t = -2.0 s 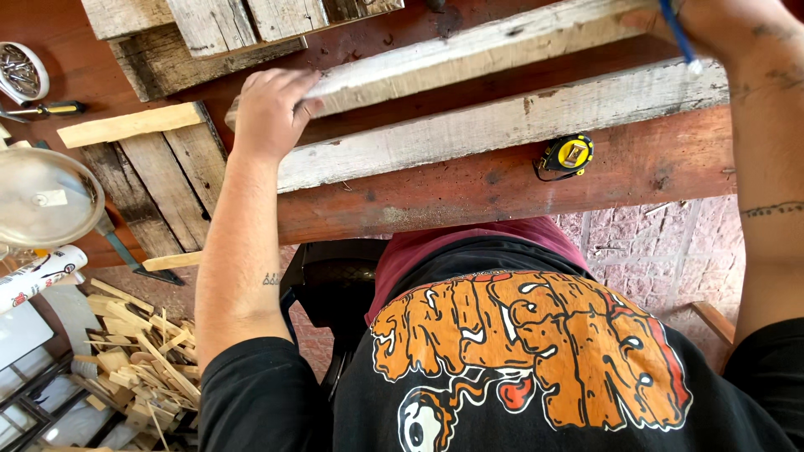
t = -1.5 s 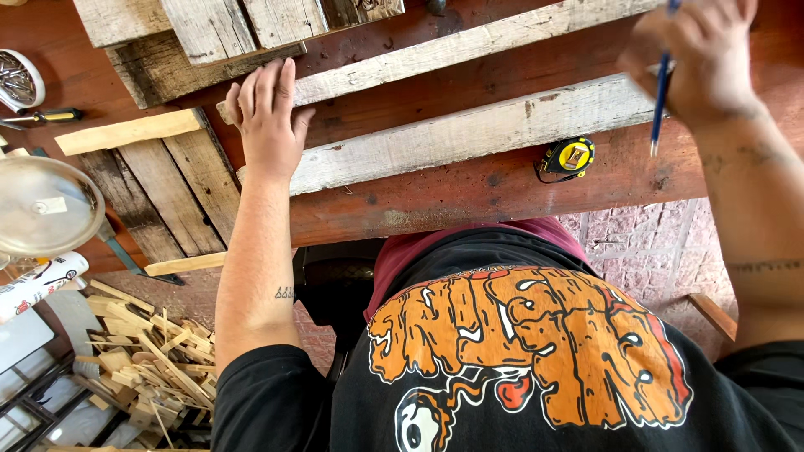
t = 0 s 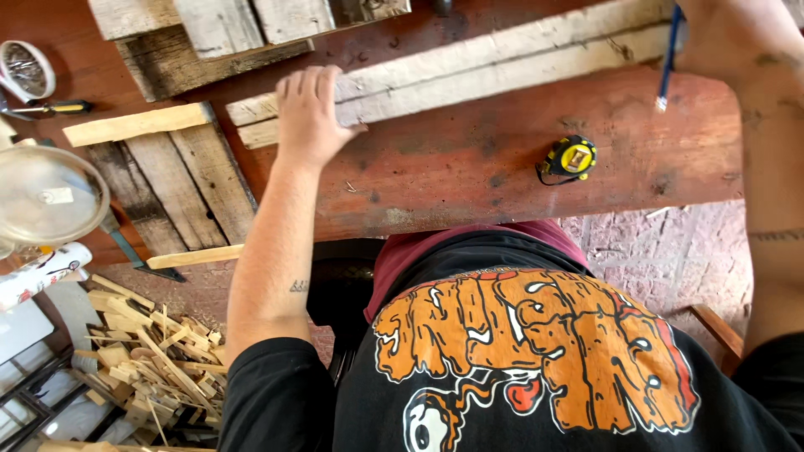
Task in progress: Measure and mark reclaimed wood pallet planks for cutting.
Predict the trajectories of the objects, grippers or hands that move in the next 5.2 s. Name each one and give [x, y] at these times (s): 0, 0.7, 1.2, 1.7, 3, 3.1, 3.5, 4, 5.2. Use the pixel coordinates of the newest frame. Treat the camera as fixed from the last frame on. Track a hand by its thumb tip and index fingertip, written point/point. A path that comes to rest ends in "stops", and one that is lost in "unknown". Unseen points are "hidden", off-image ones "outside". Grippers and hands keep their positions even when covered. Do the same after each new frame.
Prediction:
narrow white weathered plank: [467, 56] [471, 94] [470, 111] [517, 72] stops
narrow white weathered plank: [471, 85] [469, 125] [469, 140] [517, 108] stops
blue pencil: hidden [687, 106] [674, 103] [593, 183] [609, 194] [618, 183] [615, 167] [621, 171] [457, 181]
yellow and black tape measure: [570, 158] [570, 158] [570, 158] [570, 157] [359, 290] [359, 306] [386, 328] [386, 314] hidden
left hand: [366, 131]/[335, 70] [256, 152]/[249, 141] [261, 165]/[251, 157] [380, 186]/[388, 172] [354, 280]/[364, 273] [358, 293]/[370, 292] [370, 322]/[394, 303] [366, 316]/[382, 287] [158, 273]/[160, 269]

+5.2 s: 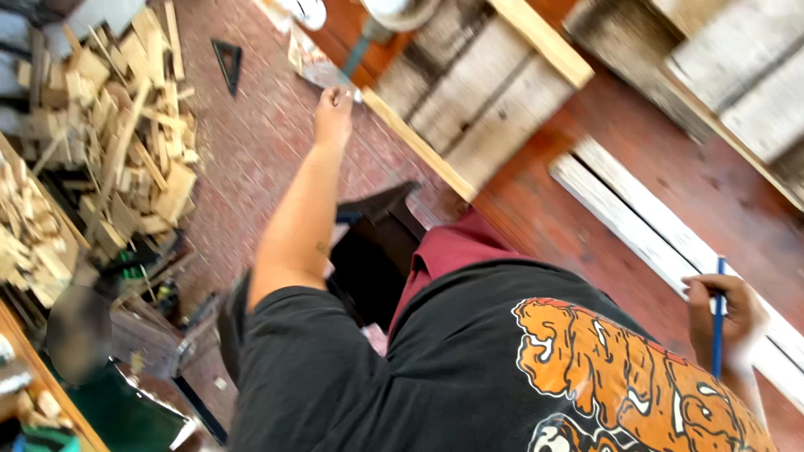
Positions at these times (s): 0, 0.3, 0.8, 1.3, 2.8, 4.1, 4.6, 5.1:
narrow white weathered plank: [747, 291] [747, 291] [747, 291] [747, 291] [747, 291] [729, 295] [680, 277] [736, 307]
narrow white weathered plank: [691, 279] [691, 279] [691, 279] [691, 279] [691, 279] [718, 318] [660, 296] [728, 331]
blue pencil: [719, 319] [629, 256] [568, 209] [535, 224] [602, 341] outside outside outside
translucent blue ruler: [356, 56] [357, 65] [264, 55] [542, 94] [653, 256] outside hidden hidden
left hand: [348, 93]/[347, 91] [344, 83]/[341, 92] [219, 83]/[223, 82] [569, 19]/[569, 21] [546, 178]/[590, 122] [554, 149]/[546, 133] [520, 120]/[512, 105] [543, 134]/[535, 121]
right hand: [696, 281]/[687, 279] [610, 222]/[610, 223] [543, 179]/[543, 175] [522, 204]/[539, 198] [600, 309]/[609, 317] outside unknown

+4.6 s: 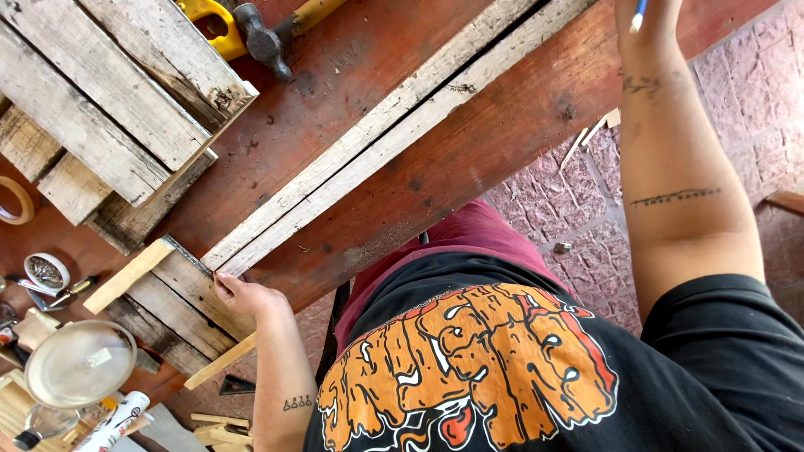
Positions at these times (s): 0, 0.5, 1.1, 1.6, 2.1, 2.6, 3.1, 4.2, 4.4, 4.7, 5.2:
narrow white weathered plank: [421, 85] [407, 97] [377, 124] stops
narrow white weathered plank: [437, 109] [424, 117] [394, 142] stops
blue pencil: [587, 74] [612, 11] [360, 253] [351, 236] [329, 225] [322, 227] [308, 212] [308, 214] [307, 211] [321, 225] [312, 213]
translucent blue ruler: hidden hidden [284, 183] [290, 199] stops
left hand: [219, 275]/[209, 276] [227, 264]/[219, 265] [318, 215]/[282, 180] [312, 218]/[278, 183] stops

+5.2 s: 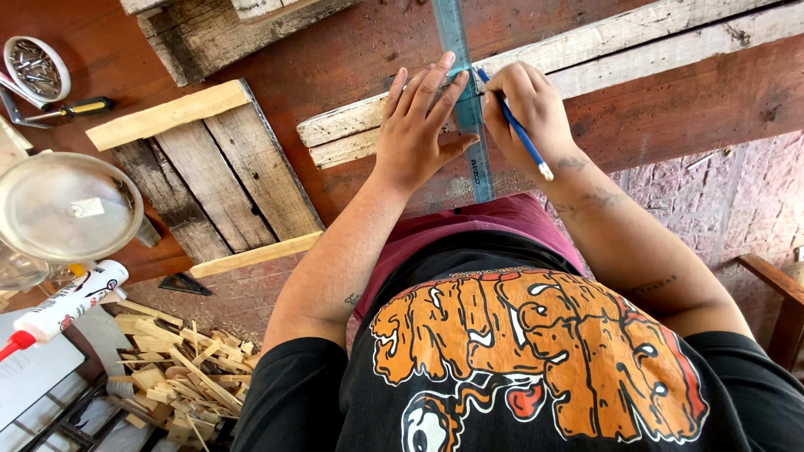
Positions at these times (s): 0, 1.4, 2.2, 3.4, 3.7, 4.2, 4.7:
blue pencil: [515, 124] [610, 165] outside [796, 11] [796, 5] [791, 2] outside
translucent blue ruler: [465, 95] [463, 81] [651, 24] [674, 39] [673, 37] [672, 41] [699, 33]
left hand: [481, 131]/[466, 76] [479, 139]/[465, 69] [644, 38]/outside [665, 85]/outside [662, 89]/outside [663, 97]/outside [713, 85]/outside
right hand: [490, 91]/[494, 98] [582, 138]/[578, 132] outside [742, 50]/outside [741, 52]/outside [741, 60]/outside outside/[790, 1]

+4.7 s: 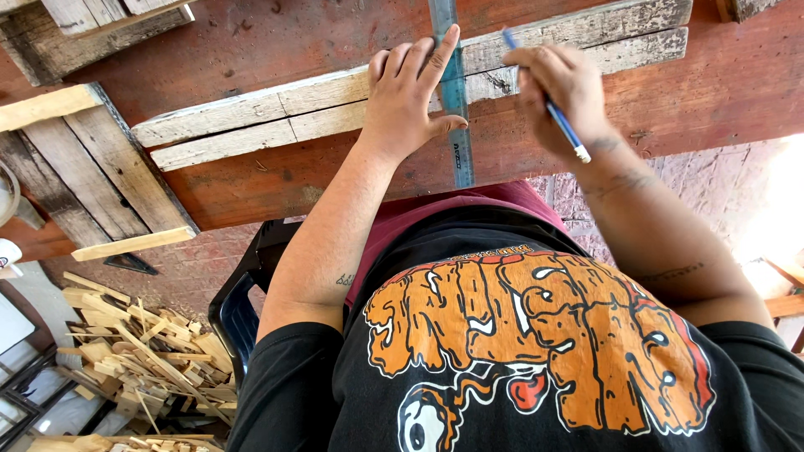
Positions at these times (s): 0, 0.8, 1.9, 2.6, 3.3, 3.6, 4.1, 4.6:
blue pencil: [546, 97] [498, 134] [497, 160] [497, 158] [505, 93] [509, 69] [511, 65] [520, 103]
left hand: [470, 130]/[451, 36] [472, 131]/[451, 33] [472, 124]/[451, 33] [471, 126]/[448, 35] [472, 126]/[449, 35] [457, 109]/[451, 46] [462, 114]/[454, 47] [470, 124]/[454, 49]
right hand: [527, 69]/[505, 67] [487, 120]/[489, 121] [484, 144]/[490, 148] [486, 142]/[488, 145] [476, 113]/[483, 70] [499, 109]/[495, 53] [498, 117]/[496, 45] [482, 109]/[497, 89]

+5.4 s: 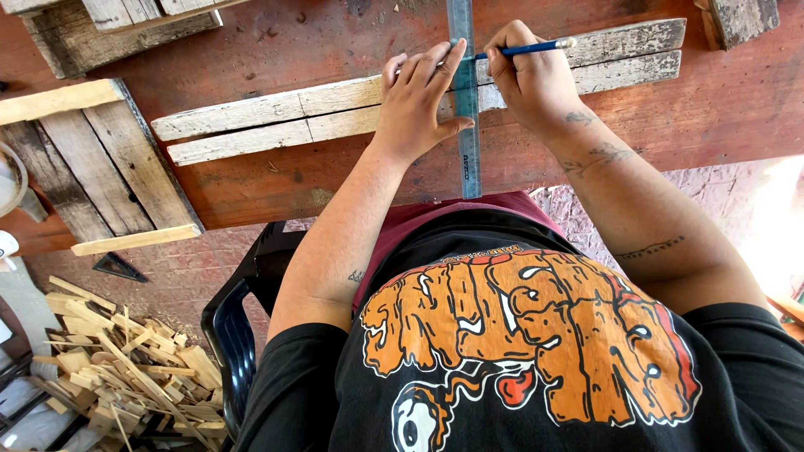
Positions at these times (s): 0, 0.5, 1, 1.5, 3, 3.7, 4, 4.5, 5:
blue pencil: [524, 49] [521, 48] [524, 31] [515, 26] [526, 39] [500, 37] [499, 36] [539, 144] [518, 164]
right hand: [492, 49]/[494, 56] [489, 50]/[491, 59] [489, 38]/[491, 49] [487, 31]/[491, 49] [486, 42]/[488, 54] [497, 14]/[495, 38] [500, 11]/[494, 36] [501, 123]/[505, 119] [500, 131]/[500, 135]

